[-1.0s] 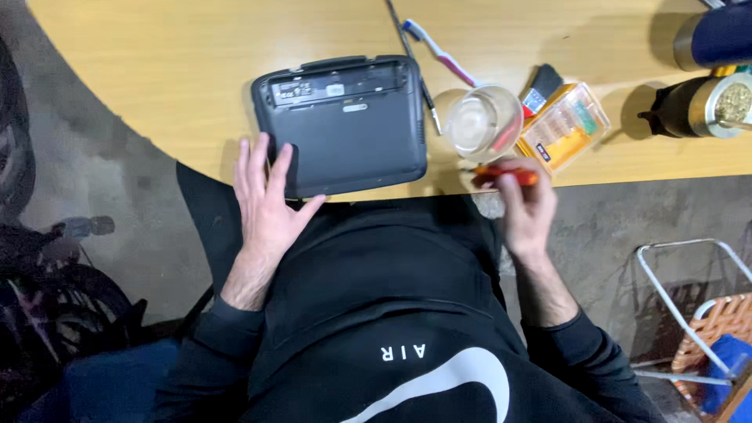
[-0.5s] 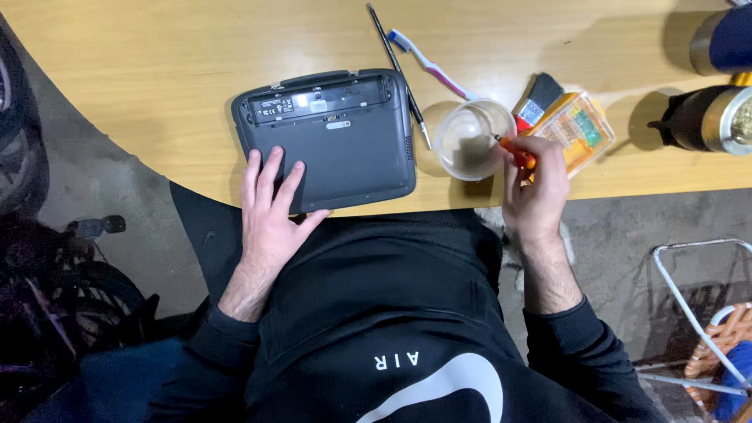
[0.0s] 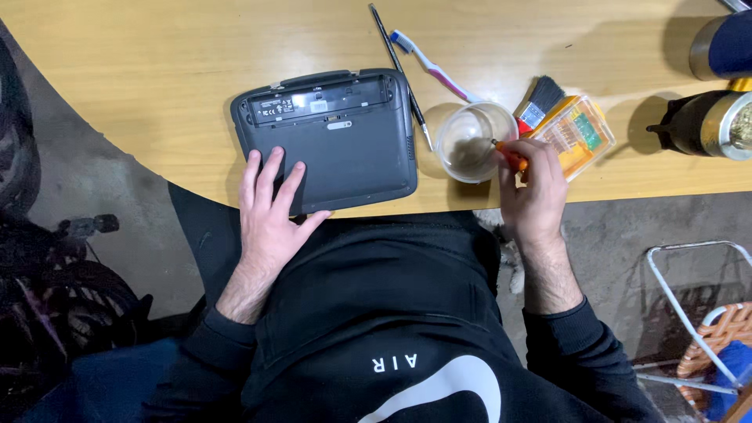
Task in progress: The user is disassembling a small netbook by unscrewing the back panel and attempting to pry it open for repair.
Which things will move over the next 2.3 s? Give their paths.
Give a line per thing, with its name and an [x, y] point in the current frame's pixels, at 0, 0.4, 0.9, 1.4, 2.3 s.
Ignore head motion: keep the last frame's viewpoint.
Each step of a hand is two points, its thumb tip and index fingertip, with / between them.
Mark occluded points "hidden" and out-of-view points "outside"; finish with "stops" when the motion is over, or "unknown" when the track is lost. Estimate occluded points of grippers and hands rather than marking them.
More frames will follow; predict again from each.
orange-handled screwdriver: [509, 155] [525, 158] [493, 173] [346, 193] [344, 190]
left hand: [327, 208]/[303, 164] [324, 208]/[303, 167] [314, 216]/[278, 173] [307, 216]/[288, 189] [298, 226]/[298, 222]
right hand: [500, 152]/[507, 146] [525, 156]/[527, 148] [507, 172]/[507, 165] [342, 194]/[347, 185] [340, 189]/[343, 181]

